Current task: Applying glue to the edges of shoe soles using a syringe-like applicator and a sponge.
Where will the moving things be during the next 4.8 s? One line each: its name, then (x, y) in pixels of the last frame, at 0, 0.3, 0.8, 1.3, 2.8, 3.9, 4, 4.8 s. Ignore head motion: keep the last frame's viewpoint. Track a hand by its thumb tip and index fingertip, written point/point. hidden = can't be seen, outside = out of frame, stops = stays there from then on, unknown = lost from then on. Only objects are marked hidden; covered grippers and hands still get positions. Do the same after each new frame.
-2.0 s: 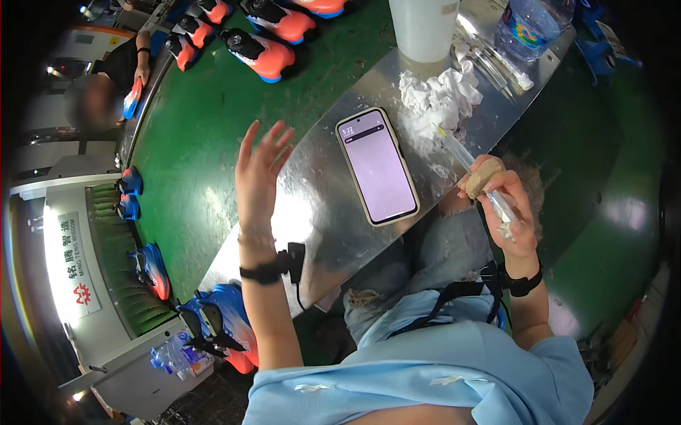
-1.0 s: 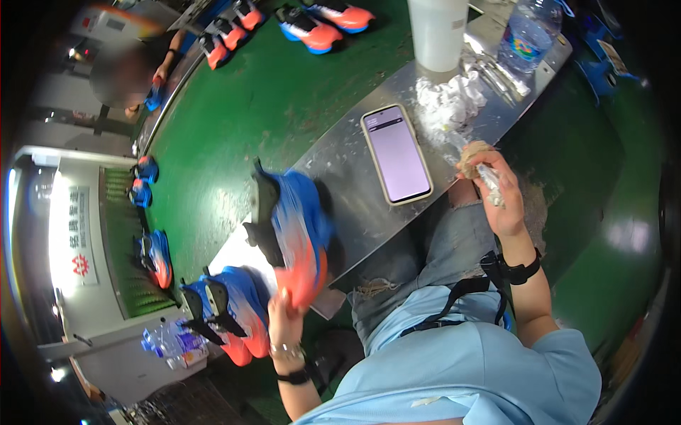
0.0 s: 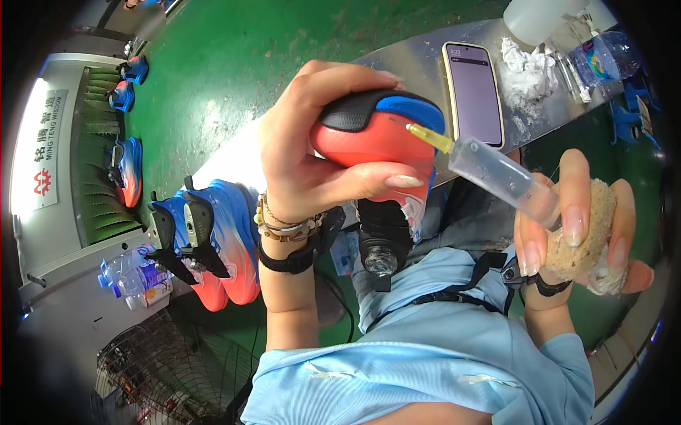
clear glue syringe with yellow tip: (509, 183) (511, 170) (472, 158) (446, 173) (449, 149) (507, 203) (511, 206) (547, 202)
tan sponge: (583, 232) (583, 220) (526, 187) (482, 190) (468, 161) (535, 223) (540, 227) (572, 235)
coral and blue sneaker: (381, 159) (393, 123) (383, 106) (351, 131) (334, 159) (409, 174) (413, 174) (432, 150)
left hand: (416, 184)/(375, 75) (416, 202)/(373, 64) (337, 108)/(293, 36) (265, 72)/(265, 38) (250, 195)/(265, 195) (426, 233)/(435, 195) (431, 228)/(440, 190) (465, 160)/(475, 131)
right hand: (636, 299)/(611, 259) (643, 267)/(605, 272) (598, 219)/(554, 245) (559, 207)/(503, 235) (511, 172)/(475, 191) (597, 248)/(552, 269) (602, 254)/(556, 274) (603, 296)/(575, 296)

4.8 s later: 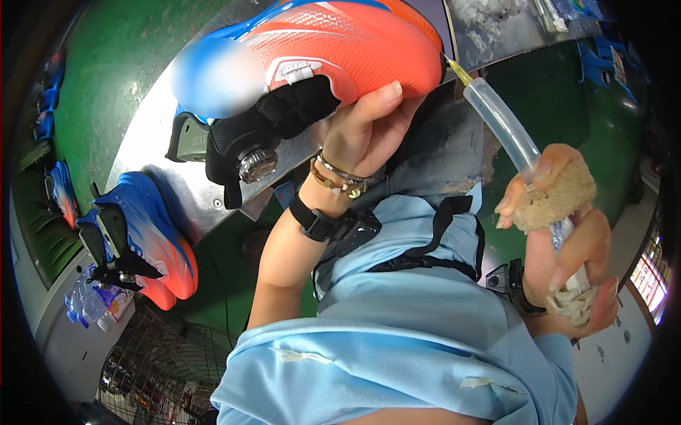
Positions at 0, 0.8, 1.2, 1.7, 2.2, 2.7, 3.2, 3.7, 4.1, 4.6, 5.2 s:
clear glue syringe with yellow tip: (513, 140) (485, 137) (594, 89) (536, 22) (562, 53) (539, 54) (558, 97) (536, 159) (518, 132) (434, 114) (404, 150)
tan sponge: (555, 194) (507, 204) (601, 138) (546, 49) (572, 85) (542, 64) (553, 73) (621, 252) (613, 222) (525, 167) (457, 178)
coral and blue sneaker: (298, 80) outside (141, 43) (62, 155) stops
coral and blue sneaker: hidden hidden hidden hidden hidden (247, 164) hidden (180, 219) (247, 122) (224, 90) (237, 106)
left hand: (378, 87)/(394, 48) (355, 2)/(382, 16) (155, 40)/(183, 23) (99, 54)/(112, 41) outside (222, 249)/(227, 230) (161, 164)/(120, 107) (333, 170)/outside (321, 194)/outside (117, 49)/outside (101, 37)/(139, 7)
right hand: (600, 303)/(557, 283) (537, 323)/(494, 273) (612, 267)/(572, 198) (579, 101)/(539, 89) (602, 145)/(555, 126) (565, 109)/(531, 103) (587, 117)/(545, 111) unknown

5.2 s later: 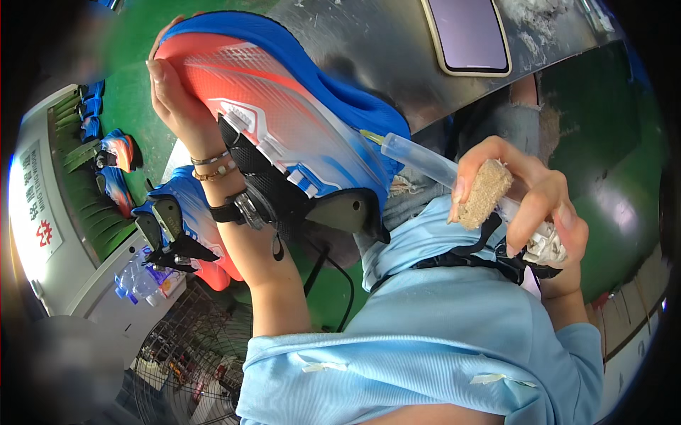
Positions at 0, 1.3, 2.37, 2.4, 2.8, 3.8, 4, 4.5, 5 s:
clear glue syringe with yellow tip: (436, 166) (429, 129) (499, 214) (507, 215) (561, 220) (581, 192) (570, 192) (561, 194) hidden
tan sponge: (483, 193) (465, 146) (539, 245) (548, 250) (594, 275) (592, 266) (580, 272) (568, 264) (643, 112)
coral and blue sneaker: (287, 122) (307, 143) (361, 175) (367, 174) (406, 168) (453, 138) (452, 122) (469, 78) (115, 121)
left hand: (144, 61)/(176, 27) (246, 213)/(262, 199) (396, 235)/(409, 177) (403, 233)/(419, 172) (453, 183)/(466, 116) (468, 76)/(469, 47) (460, 51)/(471, 46) (442, 33)/(463, 39) (126, 118)/(130, 112)
right hand: (587, 211)/(510, 261) (526, 180)/(522, 151) (568, 273)/(548, 303) (575, 274)/(553, 305) (620, 297)/(584, 317) (612, 362)/(565, 333) (599, 371)/(554, 332) (580, 364)/(545, 314) (662, 194)/(626, 166)

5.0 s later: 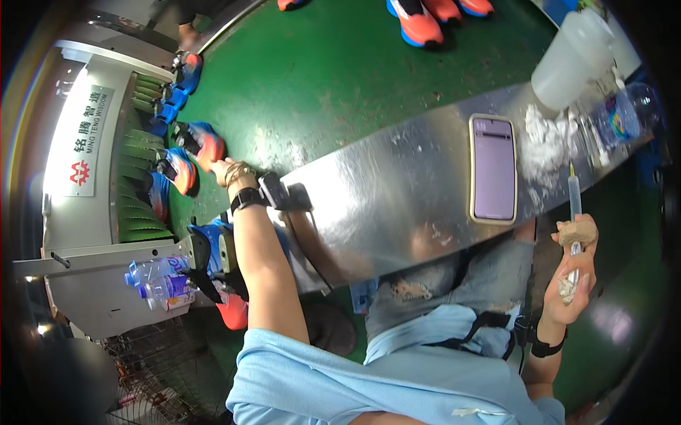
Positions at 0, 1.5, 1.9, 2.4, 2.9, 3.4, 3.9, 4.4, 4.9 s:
clear glue syringe with yellow tip: (576, 207) (551, 219) (542, 262) (522, 264) (490, 252) (471, 259) (475, 275) (478, 265) (468, 256)
tan sponge: (578, 232) (554, 216) (569, 317) (569, 312) (532, 293) (499, 282) (497, 294) (493, 283) (481, 274)
coral and blue sneaker: (202, 145) (188, 151) stops
coral and blue sneaker: (416, 22) (373, 273) (426, 262) (431, 236) (408, 222) (395, 212) (382, 210) (387, 223) (392, 234)
left hand: (209, 147)/(212, 144) (272, 253)/(270, 239) (427, 242)/(413, 169) (460, 258)/(434, 154) (384, 203)/(367, 114) (346, 149)/(346, 108) (303, 124)/(310, 107) (296, 145)/(310, 147) (283, 231)/(295, 233)
right hand: (588, 278)/(563, 269) (568, 240)/(546, 246) (601, 362)/(560, 359) (600, 347)/(565, 350) (575, 310)/(543, 328) (551, 287)/(514, 319) (541, 298)/(511, 327) (536, 295)/(504, 320) (519, 282)/(490, 309)

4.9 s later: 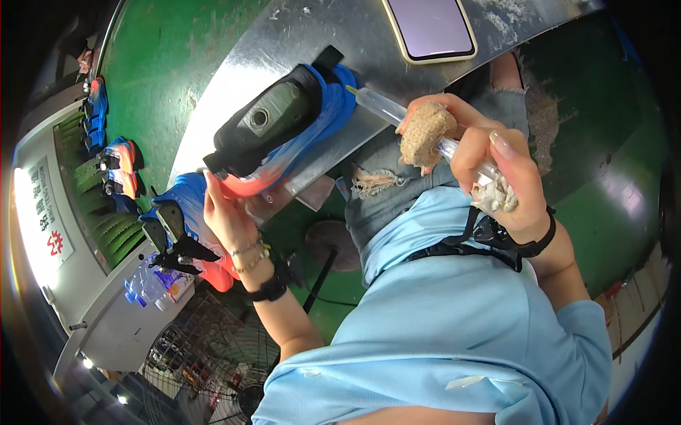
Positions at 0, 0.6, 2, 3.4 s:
clear glue syringe with yellow tip: (394, 113) (382, 135) (527, 178) (533, 151)
tan sponge: (428, 134) (415, 151) (563, 250) (544, 237)
coral and blue sneaker: (282, 125) (308, 149) (341, 119) (316, 60)
left hand: (207, 177)/(222, 172) (294, 230)/(303, 210) (418, 131)/(434, 76) (395, 26)/(424, 30)
right hand: (500, 136)/(466, 188) (490, 151)/(449, 195) (610, 312)/(551, 307) (544, 341)/(520, 286)

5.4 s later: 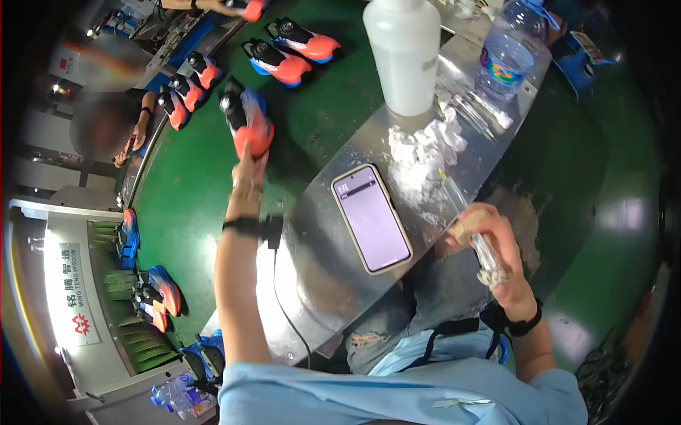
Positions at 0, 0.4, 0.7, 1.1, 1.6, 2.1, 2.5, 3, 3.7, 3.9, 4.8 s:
clear glue syringe with yellow tip: (466, 212) (449, 227) (456, 246) (396, 349) (392, 319) (373, 300) (368, 308) (386, 306) (354, 284) (350, 286) (388, 324)
tan sponge: (470, 224) (449, 229) (453, 242) (455, 386) (444, 351) (413, 314) (398, 316) (412, 316) (372, 294) (368, 294) (414, 336)
coral and blue sneaker: (247, 119) (303, 334) (299, 326) (297, 340) (286, 328) (282, 301) (285, 292) (286, 284) (290, 275) (302, 286) (327, 296)
left hand: (241, 140)/(250, 142) (289, 376)/(293, 365) (252, 358)/(247, 350) (321, 344)/(264, 300) (316, 356)/(258, 271) (245, 310)/(219, 244) (219, 274)/(208, 236) (202, 252)/(200, 236) (240, 314)/(252, 311) (275, 342)/(288, 337) (356, 344)/(367, 310)
right hand: (484, 299)/(470, 230) (458, 252)/(454, 210) (478, 257)/(460, 218) outside/(470, 406) (481, 394)/(462, 390) (458, 313)/(433, 343) (446, 307)/(423, 338) (449, 310)/(435, 335) (404, 293)/(391, 317) (401, 292)/(387, 317) (441, 348)/(435, 359)

